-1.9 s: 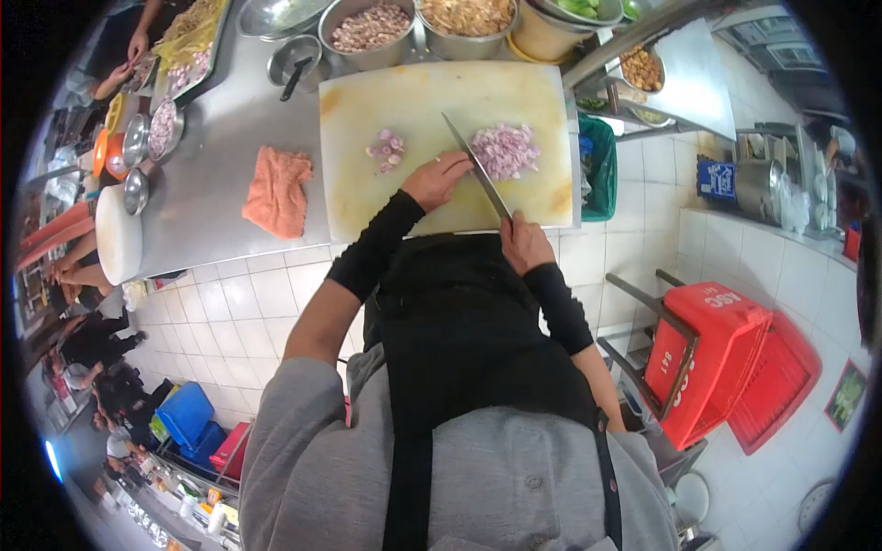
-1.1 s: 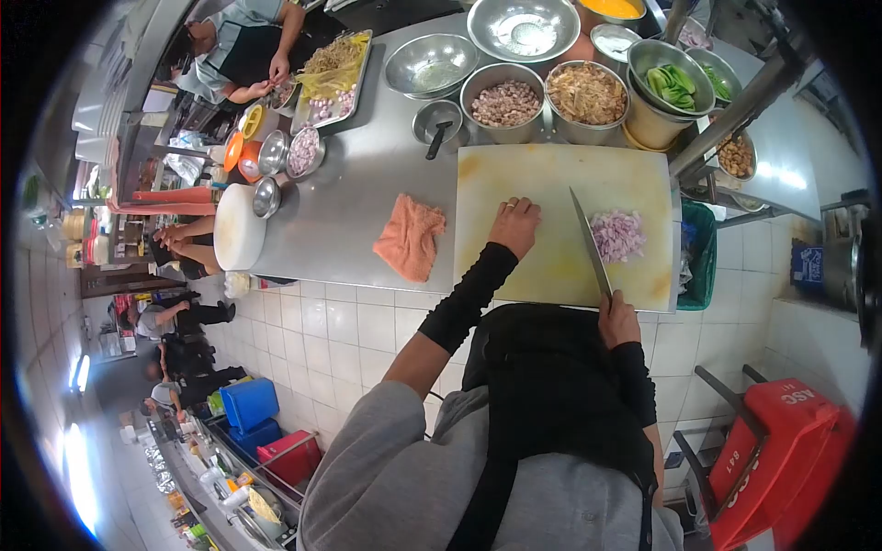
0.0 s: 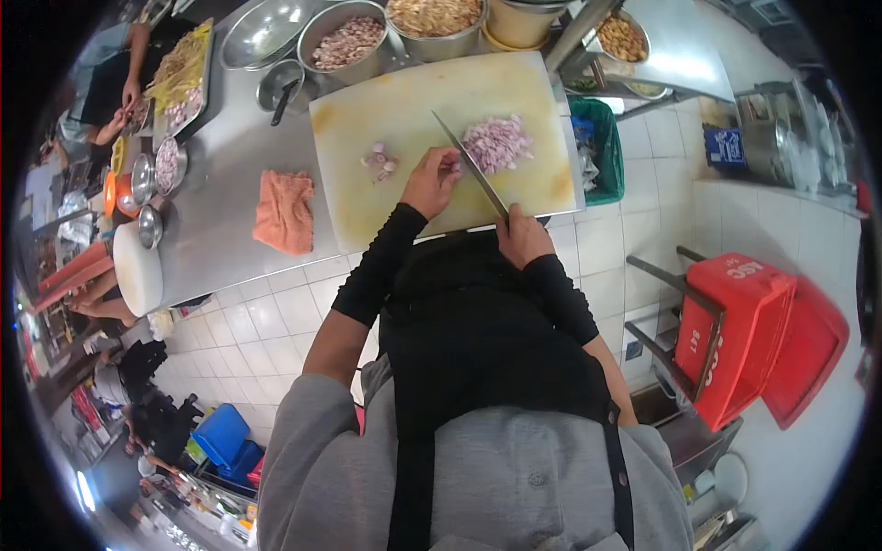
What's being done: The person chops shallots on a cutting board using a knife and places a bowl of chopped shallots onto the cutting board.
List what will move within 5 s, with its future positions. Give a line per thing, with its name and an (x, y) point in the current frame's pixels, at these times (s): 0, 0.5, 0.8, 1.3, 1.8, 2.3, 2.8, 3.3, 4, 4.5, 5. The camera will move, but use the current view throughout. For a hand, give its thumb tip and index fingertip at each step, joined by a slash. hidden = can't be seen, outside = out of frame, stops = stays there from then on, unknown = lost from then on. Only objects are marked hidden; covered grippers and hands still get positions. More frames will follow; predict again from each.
chef's knife: (475, 171) (479, 178) (479, 178) (480, 177) (477, 175) (470, 175) (457, 166) (471, 168) stops
peeled shallot piece: (453, 168) (453, 169) (459, 168) (456, 163) (454, 184) (453, 205) hidden hidden hidden hidden (457, 165)
left hand: (458, 175)/(455, 155) (453, 178)/(454, 163) (459, 173)/(457, 162) (457, 173)/(456, 160) (454, 178)/(449, 169) (461, 205)/(453, 201) (678, 483)/(656, 473) (707, 535)/(704, 534) (461, 286)/(463, 271) (455, 186)/(452, 171) (459, 176)/(452, 159)
right hand: (499, 220)/(514, 219) (505, 225)/(519, 228) (505, 226)/(518, 229) (505, 226)/(517, 226) (503, 218)/(515, 213) (501, 210)/(512, 205) (497, 202)/(507, 196) (496, 202)/(505, 193) (500, 209)/(507, 208) (502, 210)/(516, 206) (499, 216)/(512, 215)

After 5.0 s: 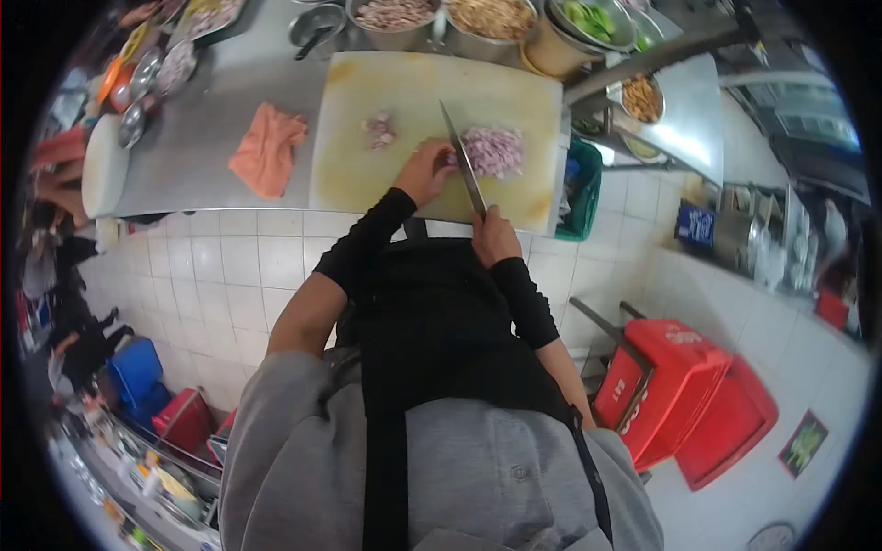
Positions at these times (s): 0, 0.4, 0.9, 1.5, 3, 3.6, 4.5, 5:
right hand: (475, 217)/(487, 220) (477, 226)/(493, 233) stops

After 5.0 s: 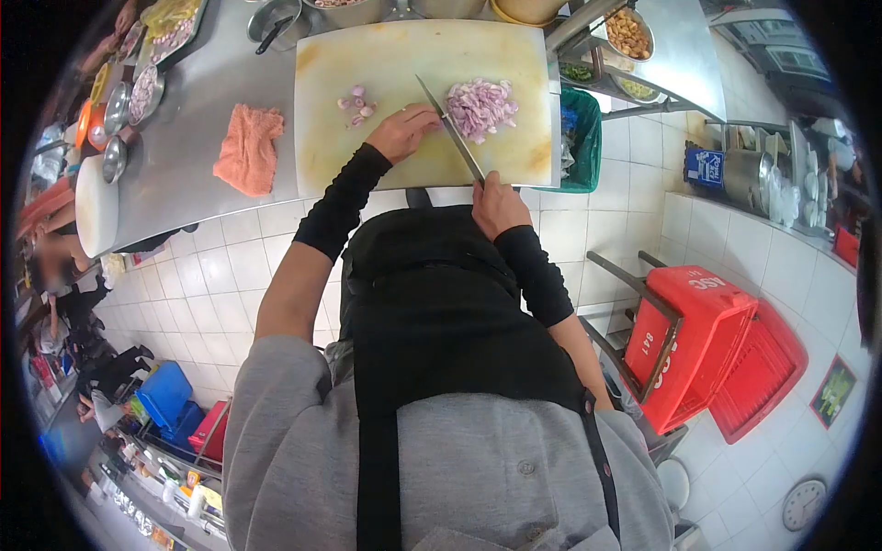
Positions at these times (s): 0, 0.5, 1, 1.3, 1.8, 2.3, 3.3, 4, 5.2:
left hand: (426, 128)/(437, 121) (421, 127)/(437, 119) (424, 127)/(436, 119) (422, 128)/(434, 119) (425, 127)/(436, 119) (424, 127)/(434, 119) (377, 98)/(377, 83) (434, 134)/(435, 117) (429, 130)/(435, 125)

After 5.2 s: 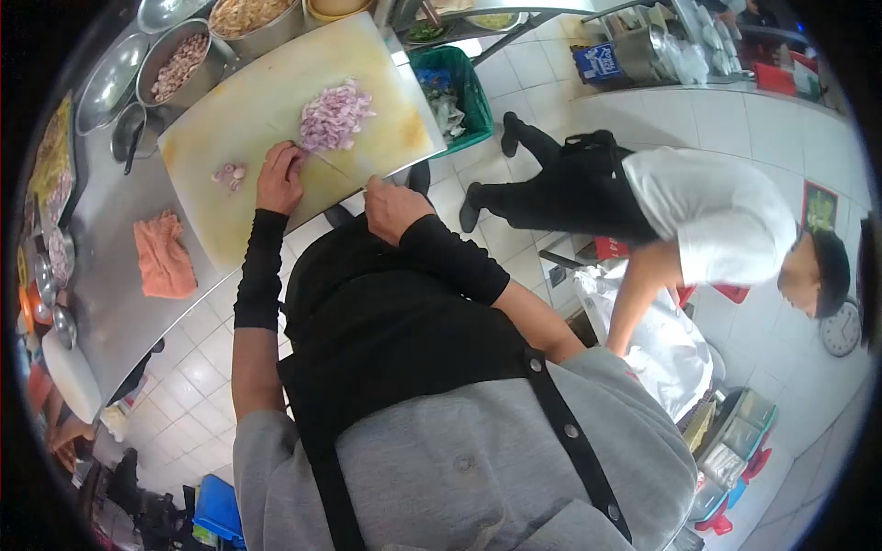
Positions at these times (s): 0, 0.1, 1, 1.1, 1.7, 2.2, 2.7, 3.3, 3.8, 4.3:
chef's knife: (328, 160) (331, 162) (325, 154) (325, 154) (321, 157) (318, 158) (316, 156) (320, 160) (315, 157) (315, 174)
left hand: (298, 161)/(300, 153) (298, 160)/(299, 153) (301, 157)/(302, 148) (301, 157)/(302, 147) (294, 160)/(300, 150) (294, 161)/(300, 150) (292, 161)/(298, 151) (290, 164)/(299, 149) (291, 164)/(299, 150) (230, 180)/(228, 167)
right hand: (372, 200)/(380, 195) (372, 198)/(380, 194) (360, 187)/(376, 186) (361, 191)/(377, 190) (364, 197)/(375, 193) (361, 196)/(374, 193) (355, 194)/(371, 194) (356, 196)/(372, 195) (351, 193)/(364, 192) (360, 219)/(366, 215)

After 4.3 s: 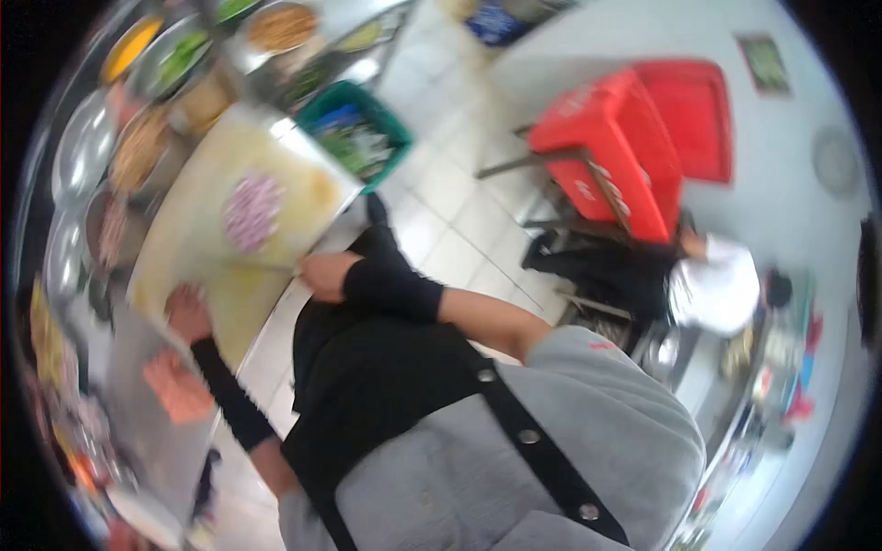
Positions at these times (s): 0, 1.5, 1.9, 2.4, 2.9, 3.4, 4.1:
chef's knife: (259, 266) (254, 245) (253, 247) (260, 253) (258, 256) (252, 260) (267, 248)
left hand: (201, 297)/(195, 287) (240, 261)/(232, 248) (247, 260)/(237, 252) (238, 265)/(236, 259) (238, 266)/(236, 259) (235, 268)/(236, 261) (244, 263)/(241, 255)
right hand: (314, 287)/(320, 280) (302, 261)/(311, 256) (304, 266)/(314, 257) (311, 270)/(321, 259) (312, 270)/(319, 261) (307, 275)/(314, 267) (311, 268)/(319, 259)

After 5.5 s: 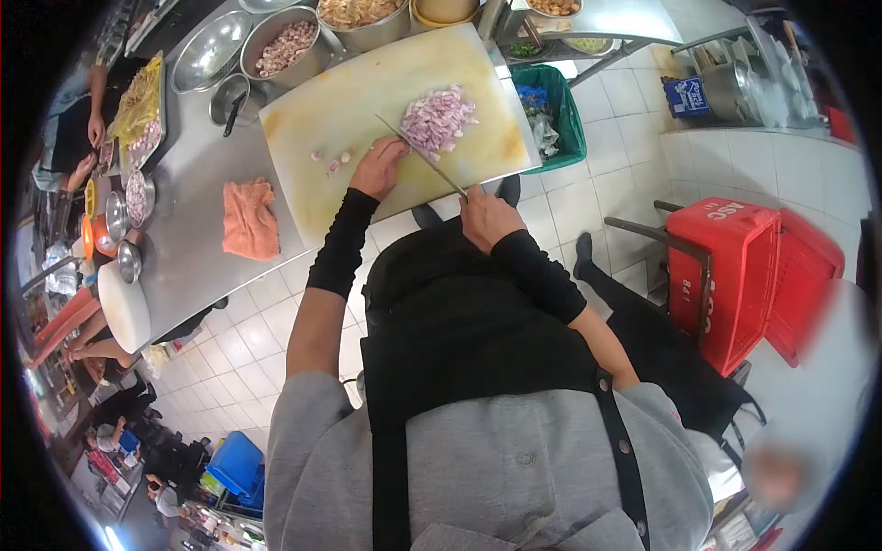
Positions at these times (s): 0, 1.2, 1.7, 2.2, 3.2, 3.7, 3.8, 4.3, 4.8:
chef's knife: (426, 160) (431, 156) (430, 156) (424, 157) (453, 131) (419, 160) (414, 165) (411, 160) (415, 167)
left hand: (396, 155)/(404, 148) (406, 154)/(407, 145) (404, 154)/(410, 148) (401, 155)/(409, 146) (399, 177)/(409, 133) (488, 184)/(469, 115) (654, 256)/(645, 169) (684, 299)/(679, 280) (345, 168)/(347, 152)
right hand: (464, 201)/(477, 200) (463, 197)/(475, 198) (463, 201)/(475, 200) (462, 201)/(474, 201) (463, 177)/(470, 195) (453, 204)/(466, 203) stops

